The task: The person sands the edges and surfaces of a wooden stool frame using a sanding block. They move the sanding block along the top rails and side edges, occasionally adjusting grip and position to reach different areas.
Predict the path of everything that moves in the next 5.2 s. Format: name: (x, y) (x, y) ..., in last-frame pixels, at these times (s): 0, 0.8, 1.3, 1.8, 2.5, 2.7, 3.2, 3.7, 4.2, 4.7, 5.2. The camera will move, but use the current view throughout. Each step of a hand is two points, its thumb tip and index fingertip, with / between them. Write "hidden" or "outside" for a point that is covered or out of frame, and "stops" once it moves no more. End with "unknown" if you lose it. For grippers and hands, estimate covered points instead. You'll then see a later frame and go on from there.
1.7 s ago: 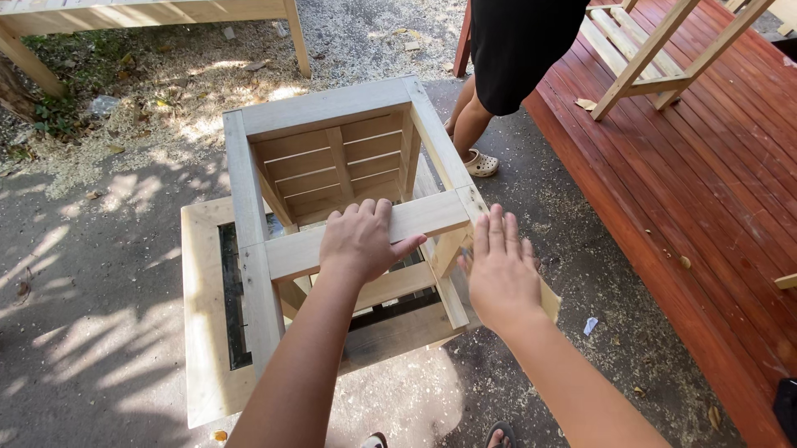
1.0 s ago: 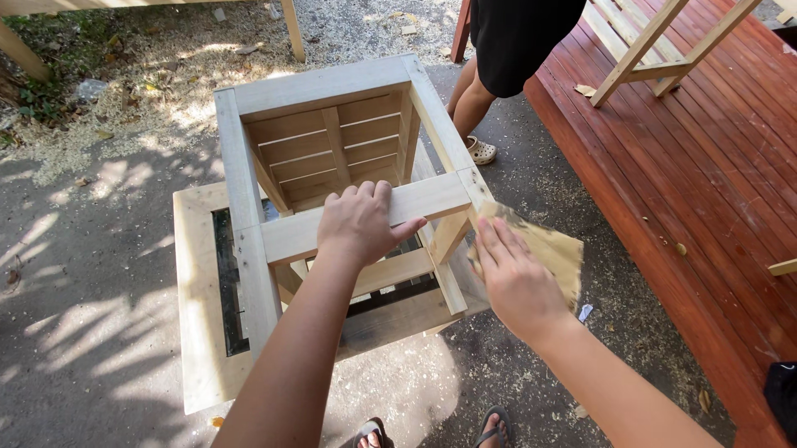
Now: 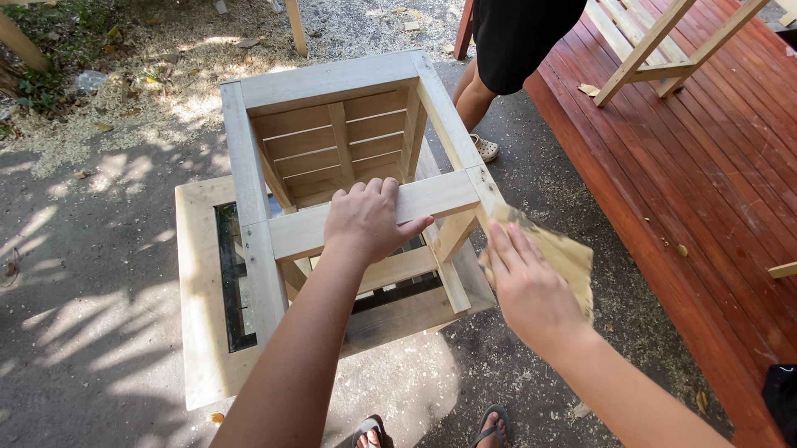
sheet of sandpaper: (548, 259) (536, 243) (541, 247) (547, 254) (548, 267) (495, 232) (476, 203) (480, 217) (477, 229) (469, 243) (451, 201)
wooden stool frame: (356, 190) (355, 191) (355, 190) (354, 189) (353, 192) (352, 192) (352, 200) (347, 208) (343, 214) (340, 213) (342, 204)
left hand: (432, 223)/(388, 194) (433, 224)/(388, 194) (434, 222)/(385, 197) (432, 223)/(385, 196) (431, 224)/(382, 198) (427, 226)/(379, 199) (429, 226)/(376, 210) (410, 201)/(378, 219) (393, 194)/(370, 218) stops
right hand: (495, 272)/(495, 233) (479, 256)/(486, 219) (479, 256)/(485, 219) (487, 268)/(490, 234) (496, 295)/(505, 248) (458, 202)/(478, 164) (450, 180)/(473, 147) (457, 196)/(475, 164) (455, 215)/(459, 183) (440, 242)/(465, 199) (421, 186)/(440, 153)

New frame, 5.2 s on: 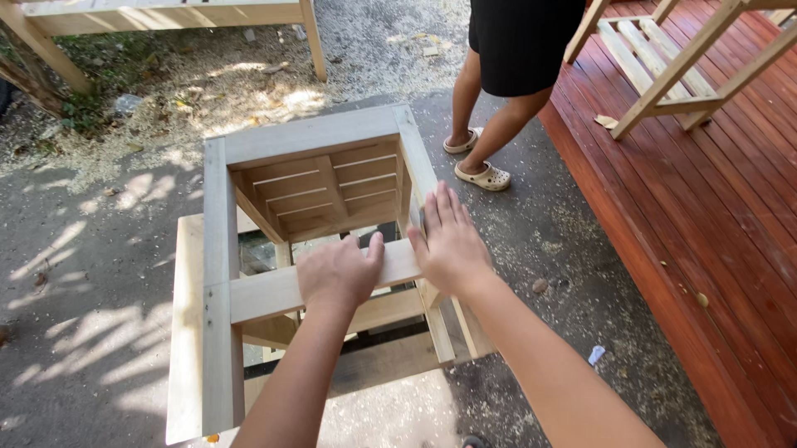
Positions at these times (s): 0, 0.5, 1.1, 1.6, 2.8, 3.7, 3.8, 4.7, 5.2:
sheet of sandpaper: (442, 243) (456, 218) (435, 214) (457, 279) (470, 288) (420, 207) (409, 172) (411, 160) (462, 321)
left hand: (377, 239)/(356, 260) (378, 238)/(357, 259) (377, 240)/(357, 264) (377, 240)/(357, 264) (373, 238)/(348, 235) (367, 246)/(331, 216) (366, 244)/(330, 215) (366, 243)/(332, 213) (393, 248)/(370, 247)
right hand: (411, 228)/(434, 193) (386, 199)/(404, 166) (408, 200)/(432, 167) (432, 274)/(449, 230) (437, 300)/(451, 249) (396, 210)/(408, 170) (383, 169)/(399, 134) (383, 156)/(401, 123) (439, 315)/(455, 264)

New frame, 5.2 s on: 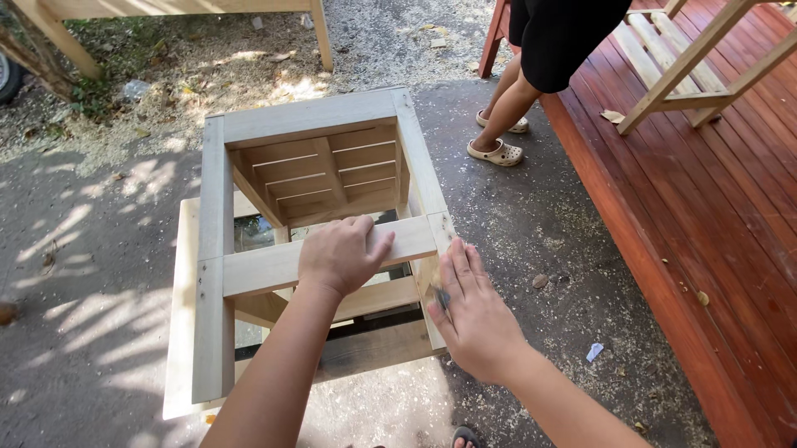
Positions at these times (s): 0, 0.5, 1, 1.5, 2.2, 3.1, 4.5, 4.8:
sheet of sandpaper: (456, 309) (460, 275) (434, 194) (460, 272) (463, 283) (479, 225) (484, 282) (452, 226)
left hand: (390, 235)/(368, 233) (394, 224)/(369, 234) (394, 225)/(371, 234) (395, 225)/(371, 238) (396, 222)/(372, 240) (394, 220)/(372, 236) (400, 217)/(375, 192) (403, 209)/(383, 168)
right hand: (433, 302)/(452, 253) (435, 272)/(453, 228) (406, 175)/(431, 142) (434, 264)/(455, 223) (437, 278)/(458, 232) (474, 208)/(437, 216) (434, 289)/(449, 240) (411, 219)/(426, 183)

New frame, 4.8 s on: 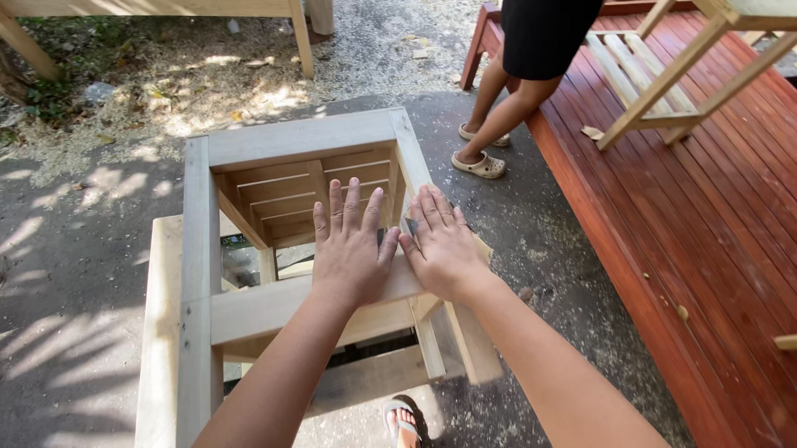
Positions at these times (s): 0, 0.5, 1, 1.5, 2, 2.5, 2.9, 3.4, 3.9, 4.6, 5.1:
sheet of sandpaper: (446, 246) (399, 154) (408, 173) (453, 279) (479, 295) (460, 281) (395, 317) (428, 319) (403, 297) (396, 291) (404, 310)
wooden stool frame: (318, 255) (317, 271) (317, 271) (318, 244) (321, 236) (321, 244) (321, 244) (303, 235) (301, 238) stops
left hand: (396, 230)/(375, 187) (354, 185)/(327, 152) (371, 203)/(349, 173) (372, 256)/(347, 231) (377, 248)/(351, 235) (396, 258)/(375, 216) (373, 279)/(385, 277) (411, 277)/(437, 277) (398, 279)/(427, 269) (398, 281)/(427, 279) (417, 303)/(434, 294)
right hand: (403, 240)/(418, 201) (369, 145)/(386, 115) (379, 167)/(395, 136) (420, 272)/(438, 228) (436, 284)/(454, 229) (451, 292)/(441, 289) (409, 274)/(392, 271) (407, 250)/(411, 219) (408, 251)/(408, 223) (413, 255)/(410, 227) (417, 254)/(411, 227)

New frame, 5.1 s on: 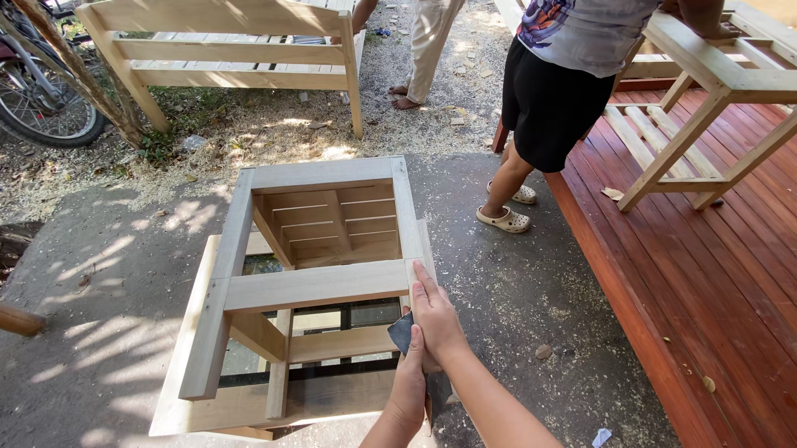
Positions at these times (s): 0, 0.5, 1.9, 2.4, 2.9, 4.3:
sheet of sandpaper: (403, 339) (402, 330) (399, 315) stops
left hand: (415, 332)/(435, 328) (406, 312)/(429, 318) (403, 300)/(436, 313) (404, 305)/(435, 314) (402, 301)/(426, 308) (405, 307)/(427, 314)

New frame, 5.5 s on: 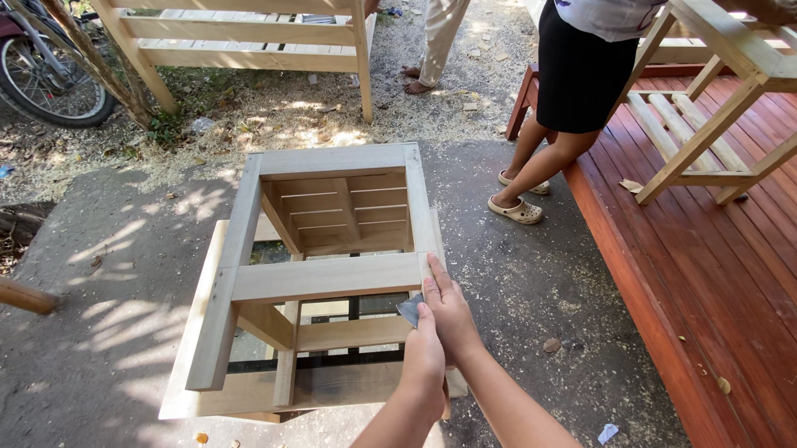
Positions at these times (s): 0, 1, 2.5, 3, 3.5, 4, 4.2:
left hand: (419, 301)/(441, 309) (420, 308)/(445, 317) (418, 311)/(434, 321) (414, 306)/(442, 313) (413, 312)/(438, 328) (420, 307)/(446, 313) (430, 319)/(428, 302)

